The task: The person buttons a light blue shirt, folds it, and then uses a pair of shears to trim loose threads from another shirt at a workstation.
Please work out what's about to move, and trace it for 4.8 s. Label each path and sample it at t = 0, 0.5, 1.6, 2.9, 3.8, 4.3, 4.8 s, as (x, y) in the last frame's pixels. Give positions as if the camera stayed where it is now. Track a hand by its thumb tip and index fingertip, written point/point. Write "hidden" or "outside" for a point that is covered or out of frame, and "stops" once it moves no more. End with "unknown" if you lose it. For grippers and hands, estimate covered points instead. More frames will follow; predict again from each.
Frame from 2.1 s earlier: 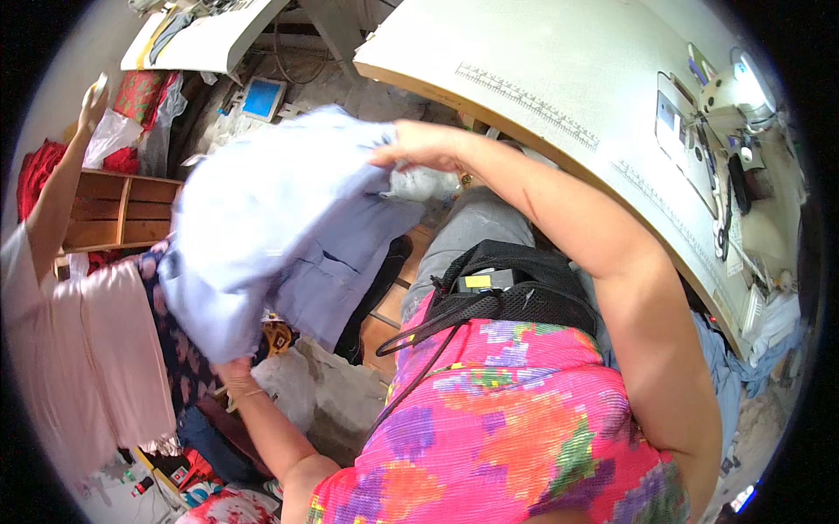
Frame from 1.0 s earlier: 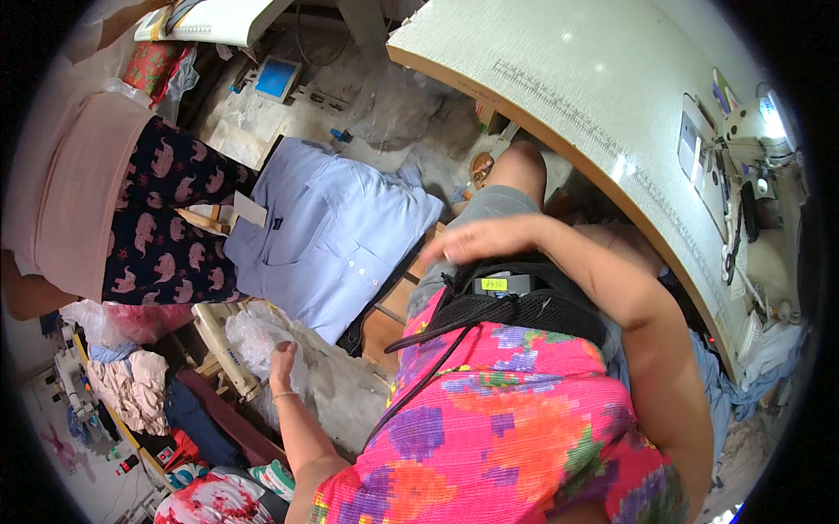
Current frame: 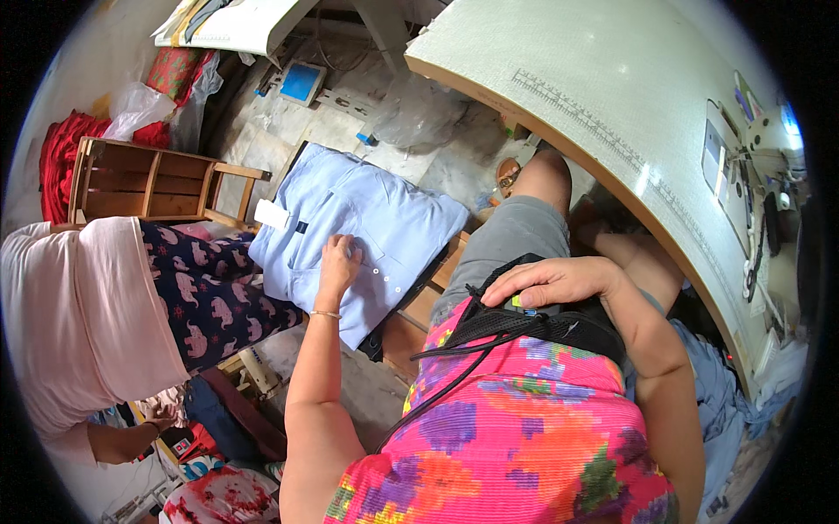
light blue button shirt: (357, 236) (355, 236) (353, 228) (359, 230) (386, 239) stops
left hand: (359, 254)/(355, 239) (339, 197)/(322, 192) (367, 312)/(365, 304) (357, 260)/(340, 239) (485, 301)/(494, 278) (478, 293)/(487, 288) (485, 310)/(489, 307)
right hand: (518, 305)/(488, 304) (471, 251)/(459, 245) (446, 218)/(437, 197) (488, 208)/(477, 198) (595, 341)/(596, 312) (604, 329)/(599, 317) (605, 331)/(606, 328)

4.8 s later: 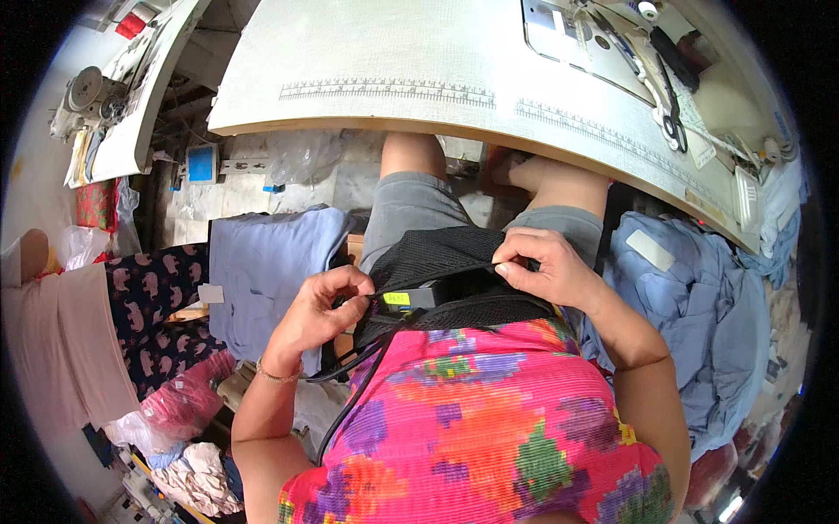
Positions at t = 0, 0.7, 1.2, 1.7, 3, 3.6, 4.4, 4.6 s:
black device with yellow label: (408, 297) (408, 297) (408, 297) (408, 297) (449, 272) (479, 272) (481, 265) (485, 262)
left hand: (366, 301)/(367, 298) (367, 324)/(370, 321) (350, 300)/(349, 302) (360, 286)/(357, 286) (440, 240)/(436, 235) (415, 252)/(411, 247) (423, 258)/(419, 252) (435, 255)/(431, 249)
right hand: (501, 268)/(502, 265) (499, 266)/(498, 261) (497, 263)/(498, 256) (497, 263)/(496, 255) (488, 293)/(471, 259) (514, 300)/(507, 260) (508, 278)/(491, 256) (503, 277)/(485, 254)

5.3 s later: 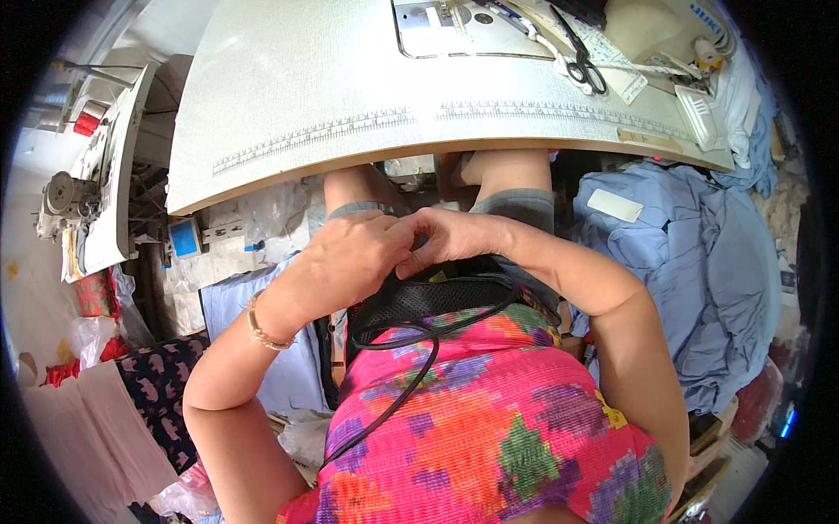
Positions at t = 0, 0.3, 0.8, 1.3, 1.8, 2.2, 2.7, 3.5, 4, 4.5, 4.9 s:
light blue button shirt: hidden hidden hidden (739, 276) (739, 276) (739, 276) (739, 289) (768, 415) (514, 273) (249, 22) (311, 56)
left hand: (397, 256)/(410, 238) (447, 244)/(459, 222) (384, 247)/(384, 238) (310, 190)/(311, 181) (336, 84)/(327, 57) (332, 27)/(317, 15) (307, 33)/(304, 21) (548, 283)/(630, 192) (499, 189)/(531, 101) (140, 75)/(146, 51) (153, 105)/(160, 83)
right hand: (399, 277)/(386, 265) (434, 258)/(426, 247) (489, 247)/(490, 244) (503, 232)/(493, 220) (568, 184)/(563, 175) (608, 93)/(604, 82) (743, 301)/(756, 301) unknown

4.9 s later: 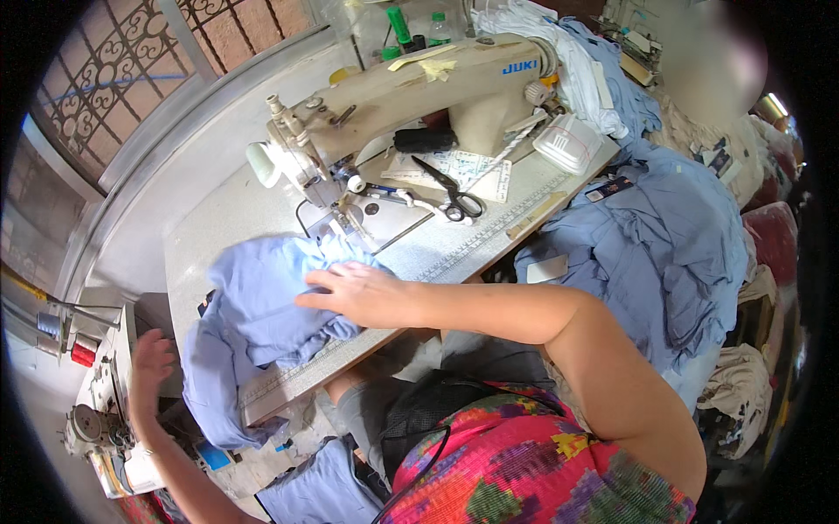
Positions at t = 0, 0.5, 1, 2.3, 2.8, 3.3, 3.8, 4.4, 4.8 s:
light blue button shirt: (269, 308) (298, 313) (305, 348) (208, 418) (240, 363) (282, 334) (282, 327) (302, 314) (302, 317)
left hand: (159, 362)/(154, 340) (197, 372)/(193, 364) (266, 415)/(268, 404) unknown
right hand: (325, 309)/(290, 299) (355, 262)/(353, 258) (312, 310)/(309, 303) (204, 162)/(140, 92) (75, 118)/(69, 92) (314, 316)/(285, 295) (282, 296)/(267, 268) (294, 269)/(285, 227) (291, 267)/(274, 237)

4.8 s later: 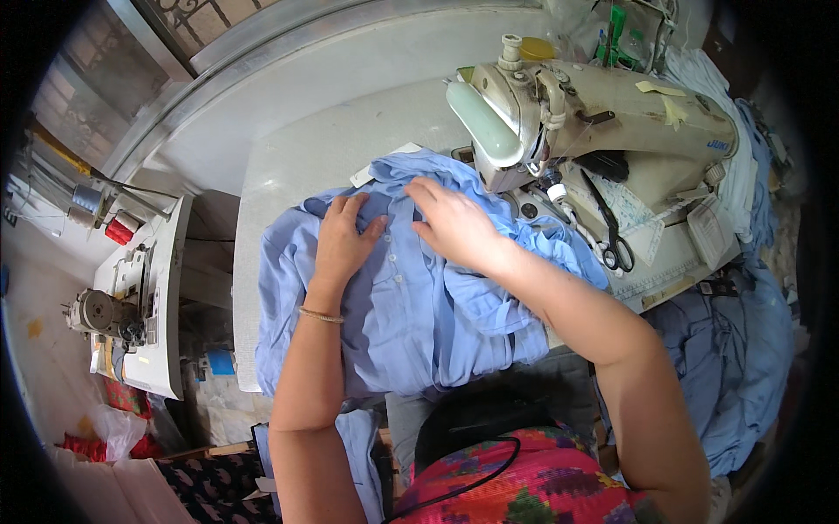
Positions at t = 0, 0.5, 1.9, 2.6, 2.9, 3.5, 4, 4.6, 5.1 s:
left hand: (379, 220)/(365, 197) (398, 207)/(384, 178) (386, 207)/(381, 156) (409, 211)/(403, 209) (405, 207)/(403, 206) (251, 200)/(249, 190) (240, 343)/(246, 340) (231, 296)/(233, 289) (347, 217)/(340, 206)
right hand: (416, 231)/(408, 189) (415, 218)/(413, 150) (414, 203)/(399, 168) (414, 196)/(402, 160) (416, 197)/(402, 165) (422, 194)/(408, 173) (419, 196)/(400, 172) (419, 198)/(399, 171) (417, 197)/(408, 187)

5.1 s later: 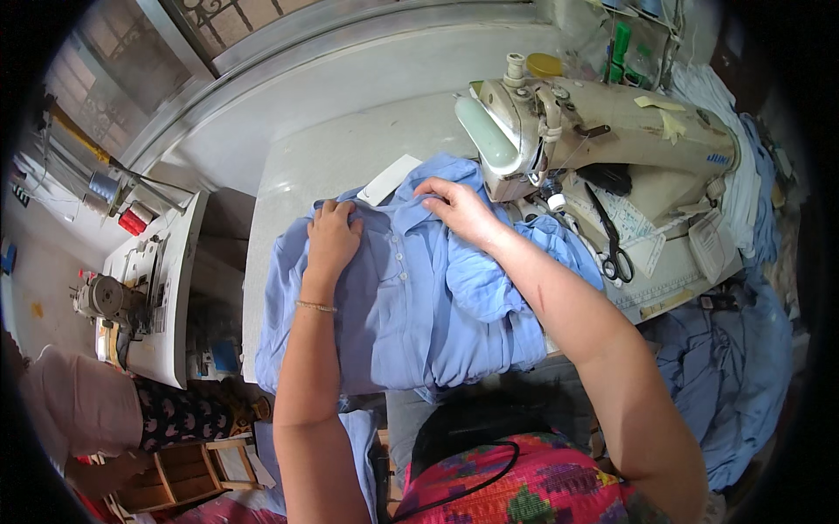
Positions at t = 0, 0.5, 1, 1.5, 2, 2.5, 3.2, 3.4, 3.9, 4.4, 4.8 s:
left hand: (358, 222)/(352, 210) (357, 228)/(347, 217) (352, 214)/(345, 204) (364, 210)/(362, 214) (376, 219)/(374, 218) (375, 218)/(378, 220) (378, 222)/(382, 219) (377, 225)/(383, 221) (381, 223)/(384, 219) (388, 219)/(390, 219) (389, 219)/(394, 222)
right hand: (425, 205)/(417, 195) (427, 203)/(423, 190) (430, 195)/(424, 185) (430, 187)/(427, 179) (425, 193)/(422, 188) (421, 206)/(418, 189) (422, 208)/(416, 192) (422, 206)/(417, 190) (413, 221)/(405, 200) (405, 242)/(419, 233) (405, 246)/(420, 232)

